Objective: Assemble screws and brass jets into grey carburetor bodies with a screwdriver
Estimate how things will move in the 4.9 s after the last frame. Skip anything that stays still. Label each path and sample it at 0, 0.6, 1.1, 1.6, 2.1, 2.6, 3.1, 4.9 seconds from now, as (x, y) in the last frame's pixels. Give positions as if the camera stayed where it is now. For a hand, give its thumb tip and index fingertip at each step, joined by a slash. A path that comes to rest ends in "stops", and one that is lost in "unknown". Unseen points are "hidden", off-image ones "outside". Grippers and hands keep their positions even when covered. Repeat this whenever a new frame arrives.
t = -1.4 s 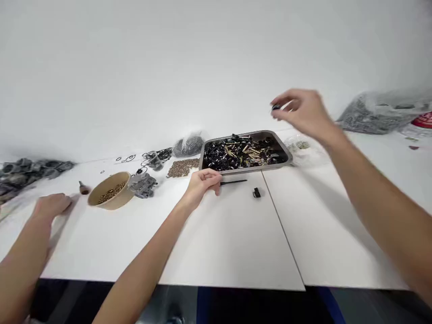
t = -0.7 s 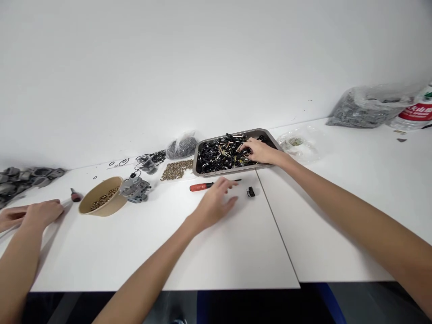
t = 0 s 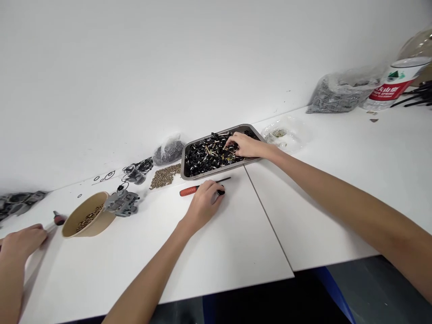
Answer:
left hand: (222, 194)/(224, 190) (218, 192)/(220, 185) (218, 193)/(220, 184) (217, 193)/(218, 179) (218, 190)/(213, 174) (218, 189)/(211, 176) (217, 189)/(212, 175) (185, 185)/(182, 186)
right hand: (239, 151)/(227, 147) (243, 151)/(239, 152) (243, 159)/(243, 160) (238, 150)/(235, 152) (219, 173)/(215, 176) (217, 174)/(212, 178) (217, 175)/(212, 179) (108, 211)/(92, 207)

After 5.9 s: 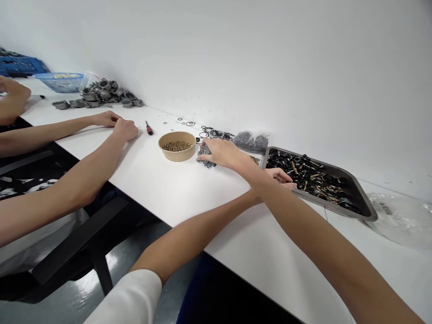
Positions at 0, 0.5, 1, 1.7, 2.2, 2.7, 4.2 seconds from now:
brass shaft: hidden hidden hidden hidden hidden (292, 187) (310, 208)
grey carburetor body: (206, 156) (206, 156) (206, 156) (210, 151) (311, 184) (318, 223) (313, 224)
left hand: (297, 184)/(290, 183) (296, 187)/(290, 185) (295, 189)/(289, 187) (302, 192)/(295, 189) (295, 173)/(285, 173) (300, 175)/(288, 174) (319, 195)/(305, 192)
right hand: (199, 157)/(204, 146) (224, 159)/(206, 152) (216, 156)/(207, 149) (217, 156)/(216, 142) (330, 196)/(326, 169) (334, 232)/(329, 215) (329, 243)/(322, 204)

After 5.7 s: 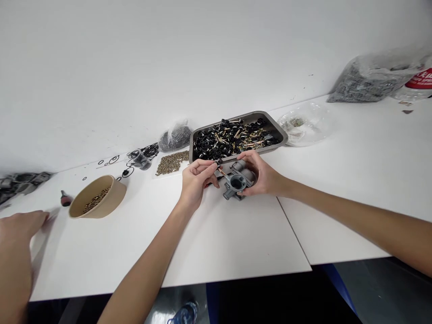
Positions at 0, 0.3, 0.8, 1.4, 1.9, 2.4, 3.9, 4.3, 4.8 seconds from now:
black plastic lever: (219, 163) (220, 163) (221, 169) (223, 173) (223, 177) (224, 183) (225, 185) (228, 196) (228, 196)
grey carburetor body: (236, 179) (235, 179) (236, 180) (237, 181) (237, 184) (237, 186) (240, 189) (244, 195) (244, 195)
left hand: (218, 164)/(213, 165) (220, 167)/(216, 166) (220, 170)/(219, 170) (219, 173)/(219, 172) (218, 180)/(217, 176) (222, 184)/(220, 179) (224, 186)/(220, 186) (213, 166)/(209, 175) (217, 182)/(211, 183)
right hand: (240, 195)/(239, 161) (239, 194)/(240, 159) (239, 194)/(240, 159) (240, 196)/(241, 161) (240, 200)/(239, 164) (242, 201)/(236, 166) (247, 202)/(231, 168) (255, 200)/(227, 173) (254, 200)/(227, 172)

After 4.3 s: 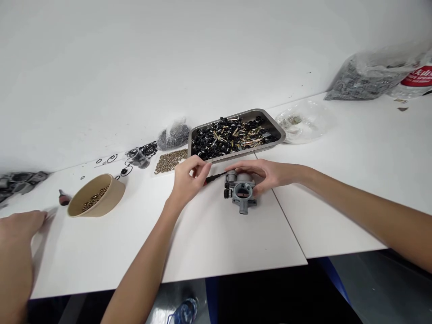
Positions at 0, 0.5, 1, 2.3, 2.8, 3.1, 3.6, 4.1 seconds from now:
red-handled screwdriver: (211, 179) (210, 178) (209, 157) (140, 158) (144, 160) (148, 161) stops
left hand: (211, 164)/(207, 172) (216, 179)/(210, 180) (208, 163)/(206, 164) (133, 154)/(138, 155) (135, 154)/(141, 157) (139, 155)/(144, 158) (144, 156)/(147, 160) (140, 155)/(145, 158)

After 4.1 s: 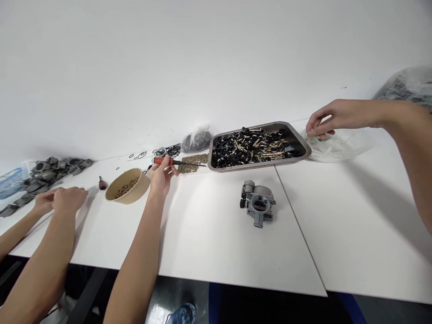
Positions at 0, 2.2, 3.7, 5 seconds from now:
red-handled screwdriver: (175, 162) (176, 162) (175, 162) (203, 166)
round brass plate: (323, 136) hidden (260, 203) (260, 204)
left hand: (169, 156)/(172, 159) (170, 155)/(171, 159) (170, 156)/(171, 158) (190, 155)/(196, 159)

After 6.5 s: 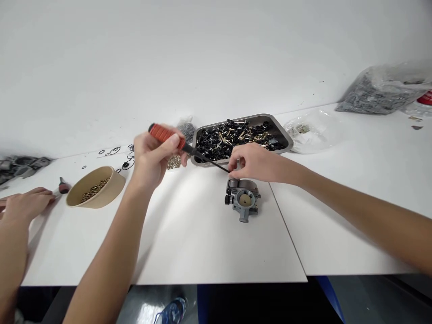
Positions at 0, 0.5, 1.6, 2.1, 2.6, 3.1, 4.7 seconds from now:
red-handled screwdriver: (187, 148) (180, 116) (230, 150) (241, 155) (244, 159) (242, 160) hidden
left hand: (180, 138)/(183, 141) (191, 113)/(190, 118) (238, 149)/(241, 148) (254, 172)/(269, 154) unknown
right hand: (230, 175)/(233, 176) (229, 178)/(231, 173) (260, 191)/(254, 199) (261, 190)/(255, 199) (261, 188)/(255, 198) (263, 188)/(257, 198) (264, 188)/(253, 197)

